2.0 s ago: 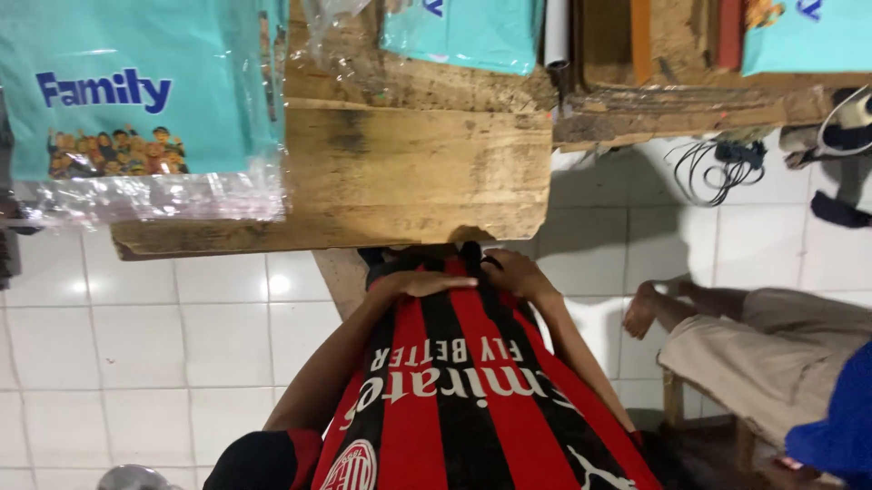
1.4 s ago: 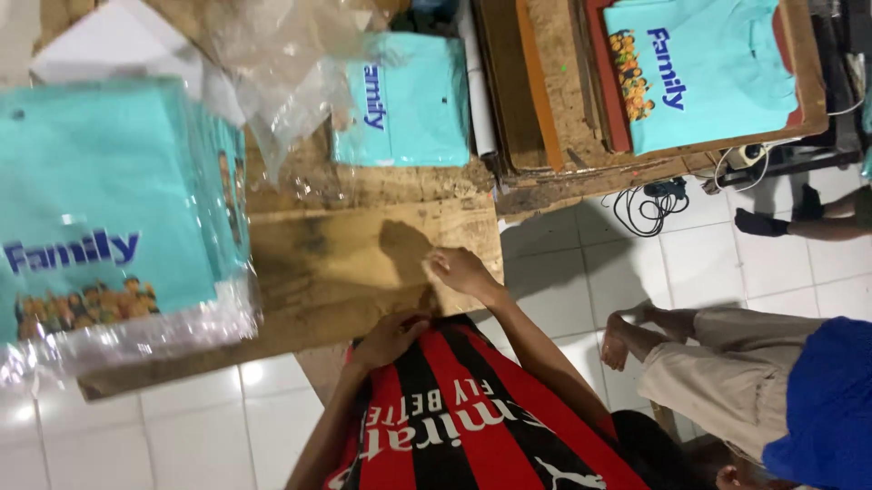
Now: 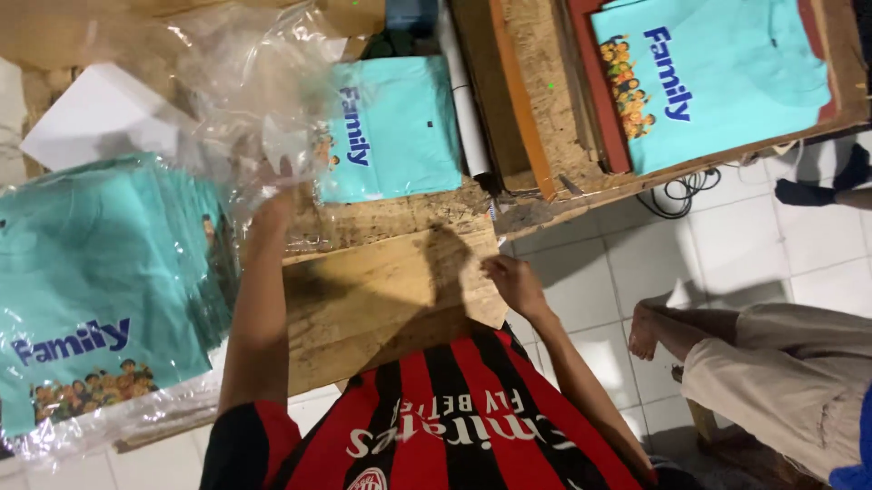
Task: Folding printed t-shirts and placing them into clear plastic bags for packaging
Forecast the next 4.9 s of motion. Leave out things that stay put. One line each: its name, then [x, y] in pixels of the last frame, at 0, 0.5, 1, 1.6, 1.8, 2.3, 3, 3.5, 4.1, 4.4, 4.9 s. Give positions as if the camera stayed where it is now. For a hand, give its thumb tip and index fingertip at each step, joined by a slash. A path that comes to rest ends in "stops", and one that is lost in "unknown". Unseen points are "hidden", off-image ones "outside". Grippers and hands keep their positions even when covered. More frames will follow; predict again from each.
clear plastic bag: hidden [276, 123] [292, 142] [328, 128] [510, 48] [571, 160] [495, 258] [551, 271] [524, 300] [463, 306] [418, 326]
bundle of clear plastic bags: [252, 102] [245, 122] [244, 118] [248, 107] [258, 120] [258, 118] [253, 151] stops
left hand: [296, 183]/[290, 199] [323, 284]/[327, 266] [317, 192]/[314, 198] [282, 196]/[276, 208] [259, 175]/[262, 178] [206, 103]/[213, 118] [427, 250]/[451, 232] [412, 265]/[410, 264] [462, 324]/[468, 323] [423, 335]/[430, 333] [324, 358]/[325, 362]
right hand: [482, 264]/[475, 258] [335, 121]/[324, 107] [318, 192]/[331, 197] [453, 69]/[434, 72] [647, 12]/[620, 20] [647, 166]/[637, 180] [645, 318]/[626, 317] [682, 356]/[665, 353] [477, 327]/[479, 320] [477, 315]/[473, 317] [520, 334]/[512, 331]

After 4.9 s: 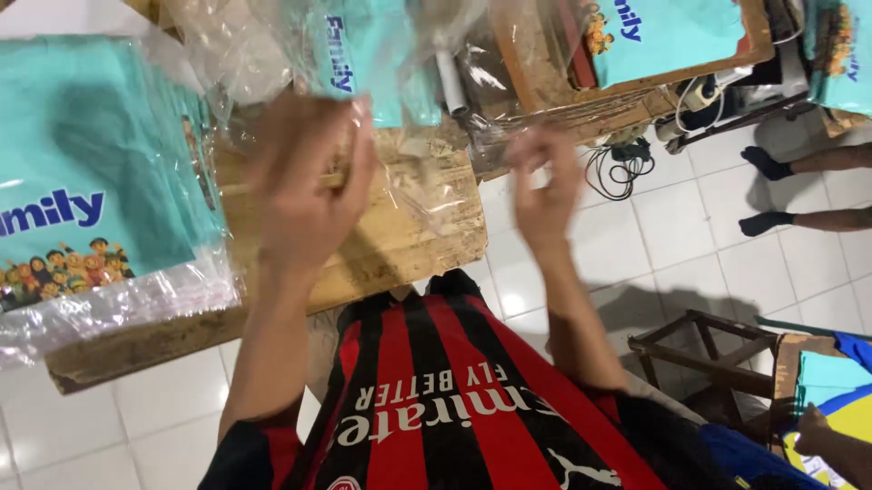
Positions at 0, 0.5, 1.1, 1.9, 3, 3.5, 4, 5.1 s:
clear plastic bag: [436, 116] [404, 128] [378, 138] [397, 54] [398, 160] [404, 192] [439, 193] [419, 230]
left hand: [356, 116]/[359, 113] [344, 55]/[354, 56] [341, 128]/[340, 131] [359, 99]/[369, 89] [405, 185]/[404, 184] [412, 227]/[409, 225] [449, 275]/[453, 266] [364, 202]/[365, 197]

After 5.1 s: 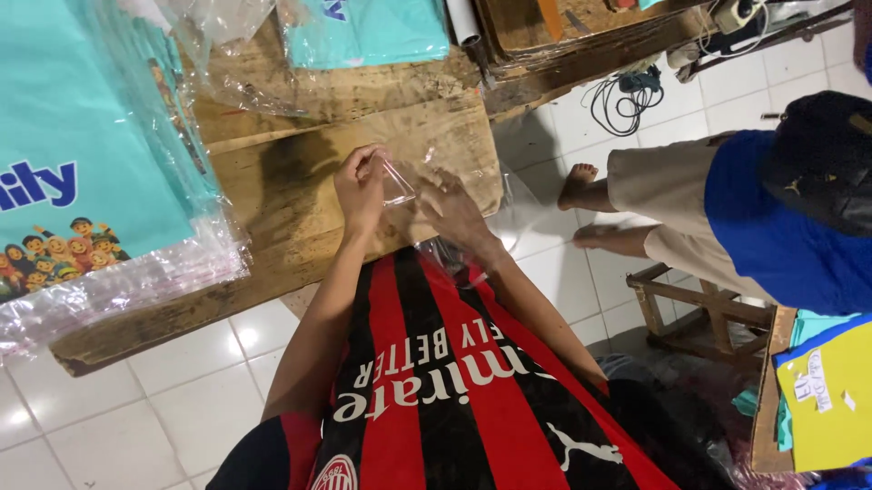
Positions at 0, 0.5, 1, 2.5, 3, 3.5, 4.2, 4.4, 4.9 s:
clear plastic bag: [443, 184] [417, 176] [427, 168] [382, 155] [362, 143] stops
left hand: [382, 155]/[383, 149] [351, 146]/[352, 153] [369, 149]/[363, 158] [330, 115]/[327, 110] [355, 129]/[338, 105] [594, 3]/outside outside outside outside
right hand: [413, 202]/[415, 180] [398, 183]/[399, 157] [410, 166]/[418, 141] [493, 223]/[479, 222] [650, 13]/outside outside outside outside outside/[675, 4]

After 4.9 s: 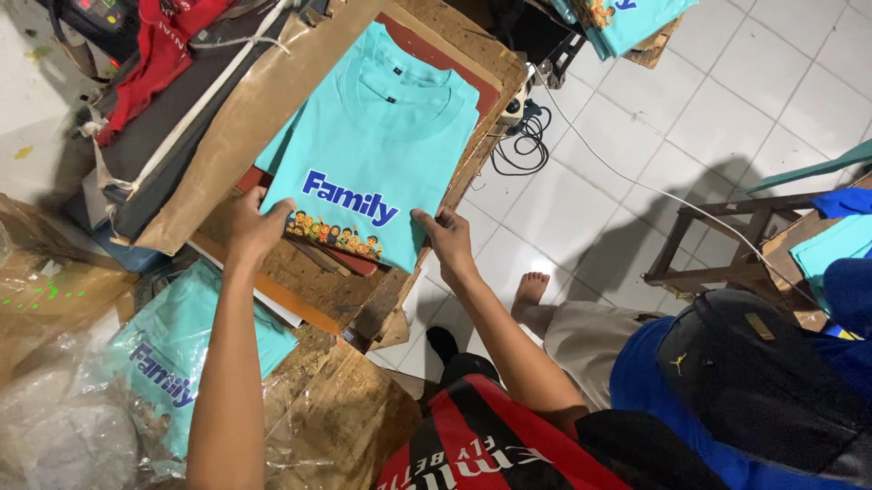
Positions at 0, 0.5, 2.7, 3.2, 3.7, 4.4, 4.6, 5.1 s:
turquoise Family t-shirt: [368, 169] [383, 203] [289, 460] outside outside [349, 464] [386, 483] outside
clear plastic bag: [283, 429] [283, 429] [283, 429] [283, 429] [283, 429] [289, 462] [296, 459] [287, 485]
left hand: [286, 205]/[275, 203] [346, 249]/[330, 242] outside/[276, 475] outside outside outside outside outside
right hand: [413, 212]/[420, 218] [427, 220]/[431, 216] [361, 460]/[342, 454] [314, 488]/[314, 445] outside outside/[360, 453] outside/[386, 481] outside

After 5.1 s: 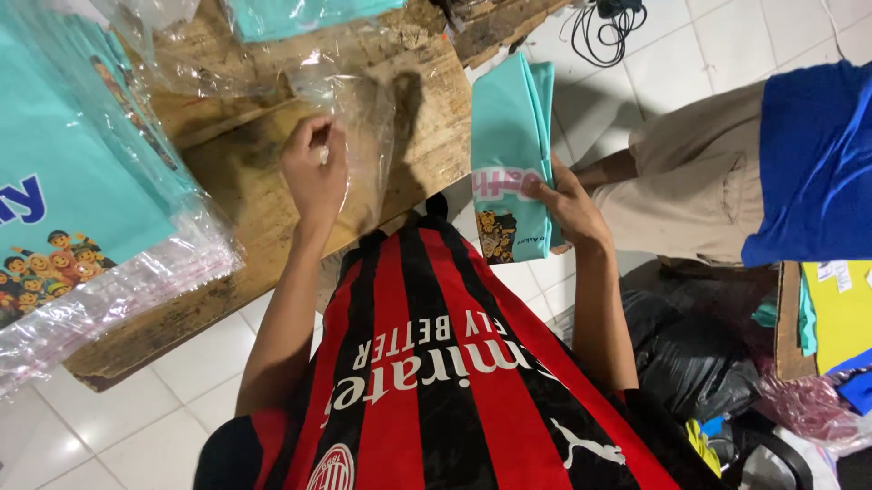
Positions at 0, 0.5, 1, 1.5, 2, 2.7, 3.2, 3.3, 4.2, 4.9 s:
turquoise Family t-shirt: [511, 161] [534, 156] [552, 184] [528, 217] [456, 168] [431, 143] [426, 145] [421, 148] [405, 141] [412, 138]
clear plastic bag: [341, 143] [358, 165] [392, 137] [410, 116] [417, 104] [441, 121] [422, 129] [419, 128] [407, 139] [413, 138]
left hand: [338, 128]/[337, 122] [293, 206]/[289, 194] [397, 187]/[386, 150] [422, 139]/[407, 147] [409, 105]/[414, 96] [448, 187]/[461, 160] [389, 128]/[352, 125] [408, 125]/[372, 126] [424, 165]/[391, 176] [420, 172]/[408, 182]
right hand: [520, 185]/[516, 160] [550, 180]/[545, 158] [561, 204]/[559, 172] [542, 243]/[543, 198] [476, 208]/[475, 164] [437, 181]/[434, 166] [439, 192]/[440, 133] [436, 188]/[436, 132] [450, 173]/[440, 138] [432, 173]/[421, 148]

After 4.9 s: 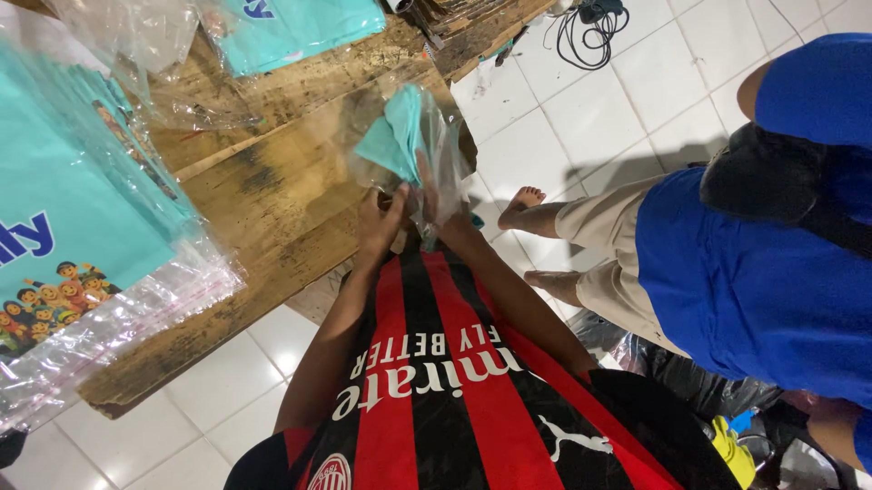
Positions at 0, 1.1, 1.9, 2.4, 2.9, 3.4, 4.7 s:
turquoise Family t-shirt: [403, 152] [395, 135] [410, 129] [405, 146] [403, 145] [396, 146] [433, 138]
clear plastic bag: [403, 152] [408, 143] [423, 136] [406, 147] [403, 148] [396, 143] [434, 141]
left hand: [411, 183]/[401, 194] [433, 195]/[397, 196] [425, 188]/[392, 185] [375, 154]/[387, 174] [385, 178]/[377, 181] [399, 197]/[377, 186] [388, 172]/[378, 154]
right hand: [426, 184]/[413, 161] [413, 163]/[431, 142] [418, 158]/[433, 137] [385, 160]/[379, 135] [336, 147]/[325, 117] [389, 93]/[421, 68] [501, 136]/[495, 136]

